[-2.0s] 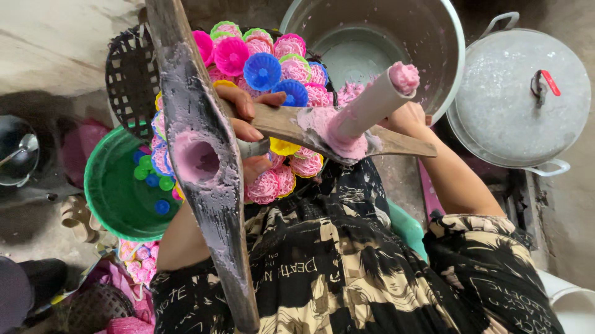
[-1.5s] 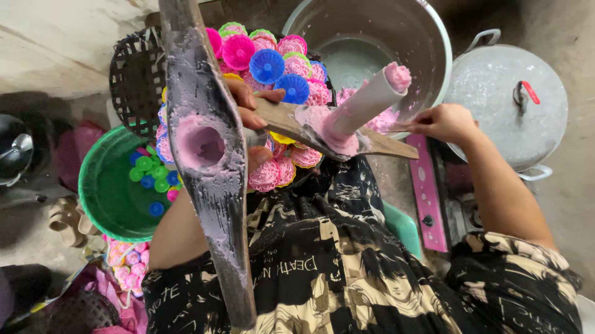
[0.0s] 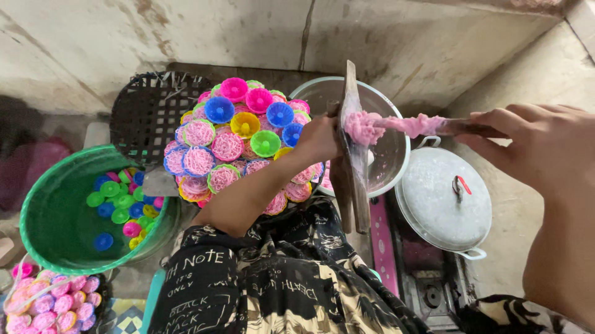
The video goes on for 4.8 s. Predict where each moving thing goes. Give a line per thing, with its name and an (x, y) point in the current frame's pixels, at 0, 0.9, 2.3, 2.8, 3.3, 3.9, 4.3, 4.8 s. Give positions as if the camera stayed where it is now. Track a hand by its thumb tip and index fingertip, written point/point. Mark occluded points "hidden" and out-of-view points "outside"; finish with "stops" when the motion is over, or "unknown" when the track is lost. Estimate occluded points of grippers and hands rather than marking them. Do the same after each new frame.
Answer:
wooden dough press handle with metal cylinder: (353, 135) (340, 122) (335, 101) (330, 94) (292, 80) (179, 61) (239, 147) (246, 132)
wooden press handle with white plunger: (342, 181) (340, 174) (344, 163) (338, 162) (319, 147) (320, 152) (344, 125) (285, 116)
wooden-handled spatula: (446, 127) (450, 127) (388, 145) (388, 155) (412, 134) hidden hidden hidden
left hand: (342, 140)/(342, 128) (334, 124)/(331, 116) (333, 113)/(328, 97) (331, 108)/(331, 92) (298, 92)/(301, 82) (241, 100)/(236, 65) (255, 152)/(260, 104) (252, 147)/(251, 127)
right hand: (465, 133)/(486, 120) (468, 138)/(489, 127) (402, 156)/(413, 148) (395, 162)/(404, 152) (420, 143)/(428, 136) (399, 141)/(346, 135) (359, 157)/(356, 94) (282, 179)/(282, 107)

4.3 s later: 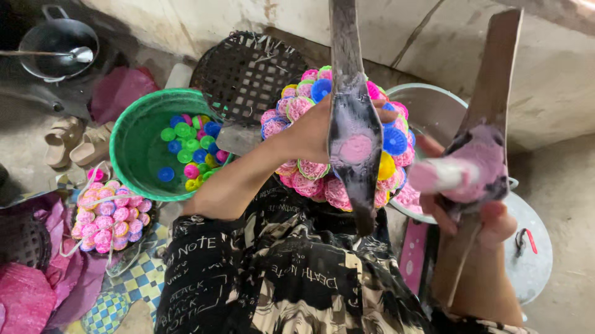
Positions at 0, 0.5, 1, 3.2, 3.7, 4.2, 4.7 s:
wooden dough press handle with metal cylinder: (354, 148) (357, 134) (354, 113) (392, 136) (419, 133) (390, 101) (385, 102)
wooden press handle with white plunger: (479, 165) (426, 141) (417, 108) (433, 128) (473, 122) (425, 84) (413, 88)
left hand: (368, 158)/(391, 115) (357, 149)/(364, 130) (353, 136)/(377, 80) unknown
right hand: (498, 208)/(496, 135) (385, 193)/(443, 138) (428, 192)/(369, 161) (460, 185)/(430, 180) (504, 177)/(444, 162) (470, 122)/(435, 141) (445, 128)/(436, 144)

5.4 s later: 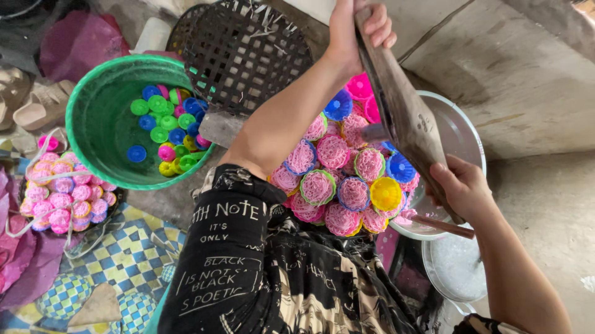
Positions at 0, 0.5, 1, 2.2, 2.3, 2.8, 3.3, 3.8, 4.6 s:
wooden dough press handle with metal cylinder: (383, 128) (438, 111) (446, 224) (366, 219) (350, 214) (338, 202) (391, 217) (422, 231) (453, 225)
wooden press handle with white plunger: (411, 121) (460, 112) (550, 281) (476, 236) (471, 242) (436, 227) (467, 243) (494, 259) (441, 256)
wooden-handled spatula: (428, 223) hidden hidden hidden hidden (430, 237) (410, 220) (407, 217) (527, 264)
left hand: outside/(364, 18) (411, 131)/(439, 93) (415, 221)/(420, 211) (393, 234)/(418, 198) (372, 230)/(393, 192) (353, 230)/(377, 162) (406, 249)/(418, 183) (437, 256)/(461, 213) (447, 235)/(468, 212)
right hand: (434, 166)/(427, 172) (465, 172)/(422, 168) (490, 272)/(561, 265) (492, 274)/(505, 247) (423, 214)/(444, 196) (433, 236)/(430, 240) (413, 224)/(413, 226) (396, 213)/(407, 219) (534, 279)/(516, 266)

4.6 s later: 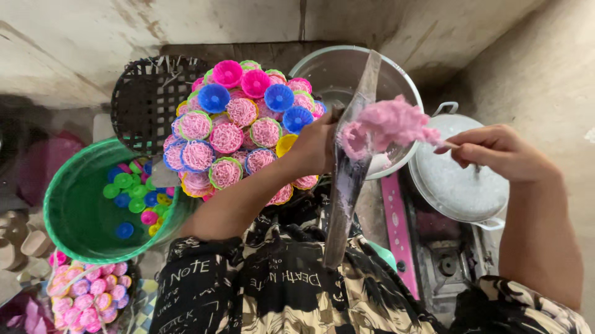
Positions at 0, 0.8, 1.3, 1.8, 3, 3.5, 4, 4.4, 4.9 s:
wooden dough press handle with metal cylinder: (353, 144) (362, 109) (374, 118) (369, 119) (347, 84) (335, 73) (248, 78) (144, 113) (194, 140)
wooden press handle with white plunger: (358, 176) (351, 168) (363, 172) (353, 172) (349, 147) (351, 146) (313, 150) (271, 173) (347, 192)
wooden-handled spatula: (442, 143) (485, 114) (473, 111) (441, 119) (408, 129) (406, 114) (412, 125) (357, 147) (383, 160)
left hand: (353, 155)/(357, 126) (359, 124)/(354, 108) (375, 128)/(374, 106) (366, 125)/(360, 113) (344, 88)/(339, 83) (339, 79)/(335, 65) (275, 99)/(278, 80) (196, 140)/(188, 117) (235, 144)/(210, 72)
right hand: (461, 153)/(445, 151) (505, 139)/(522, 122) (499, 117)/(526, 118) (431, 124)/(422, 114) (413, 141)/(427, 130) (417, 122)/(424, 114) (413, 130)/(416, 124) (354, 144)/(358, 139) (378, 180)/(327, 181)

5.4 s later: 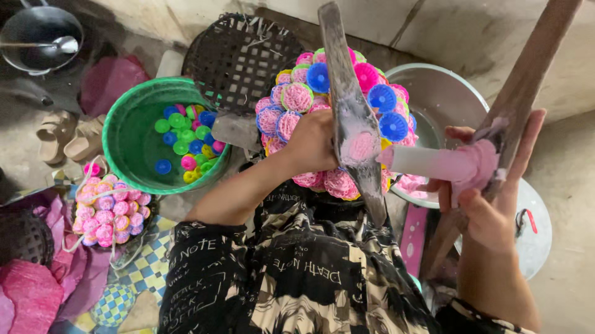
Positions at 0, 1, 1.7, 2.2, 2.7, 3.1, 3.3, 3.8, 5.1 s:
wooden dough press handle with metal cylinder: (359, 146) (391, 138) (418, 151) (409, 140) (400, 149) (408, 157) (404, 156) (427, 121) (433, 117)
wooden press handle with white plunger: (488, 162) (445, 138) (463, 139) (447, 127) (430, 139) (438, 145) (433, 144) (460, 112) (456, 107)
left hand: (352, 153)/(354, 129) (375, 156)/(399, 98) (386, 17)/(420, 30) (372, 15)/(396, 28) (369, 29)/(383, 46) (376, 28)/(389, 52) (377, 22)/(389, 53) outside/(417, 23) (416, 36)/(432, 53)
right hand: (468, 194)/(539, 123) (459, 214)/(397, 177) (508, 191)/(449, 202) (487, 182)/(460, 199) (465, 193)/(451, 204) (471, 206)/(459, 216) (468, 205)/(443, 218) (499, 148)/(470, 178) (483, 157)/(467, 175)

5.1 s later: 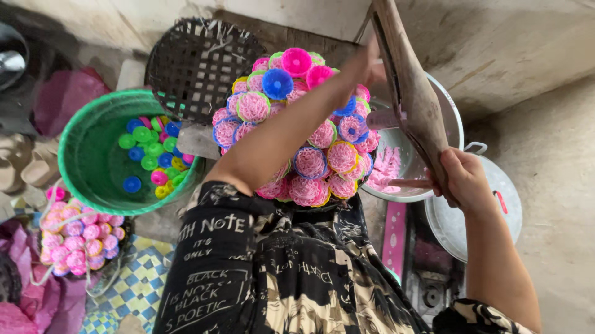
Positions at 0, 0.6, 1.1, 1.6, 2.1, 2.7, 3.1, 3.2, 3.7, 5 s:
wooden dough press handle with metal cylinder: (395, 113) (401, 105) (422, 111) (415, 155) (299, 157) (195, 144) (182, 130) (198, 125) (269, 118) (313, 134)
wooden press handle with white plunger: (416, 102) (422, 100) (443, 110) (478, 123) (513, 219) (357, 141) (340, 154) (342, 148) (383, 164) (428, 183)
wooden-handled spatula: (402, 183) (402, 183) (402, 183) (402, 183) (402, 183) (421, 183) (434, 205) (419, 199) (400, 197) (423, 198)
left hand: (370, 34)/(389, 49) (363, 109)/(378, 92) (375, 126)/(395, 81) (399, 161)/(408, 147) (304, 184)/(302, 152) (245, 139)/(230, 114) (229, 136)/(217, 104) (238, 131)/(225, 97) (300, 138)/(290, 105) (351, 155)/(353, 119)
right hand: (446, 149)/(433, 168) (437, 145)/(421, 158) (450, 159)/(419, 168) (460, 128)/(508, 102) (567, 197)/(571, 178) (407, 184)/(416, 180) (446, 207)/(447, 213) (429, 202)/(428, 206) (400, 197)/(406, 200) (423, 197)/(429, 196)

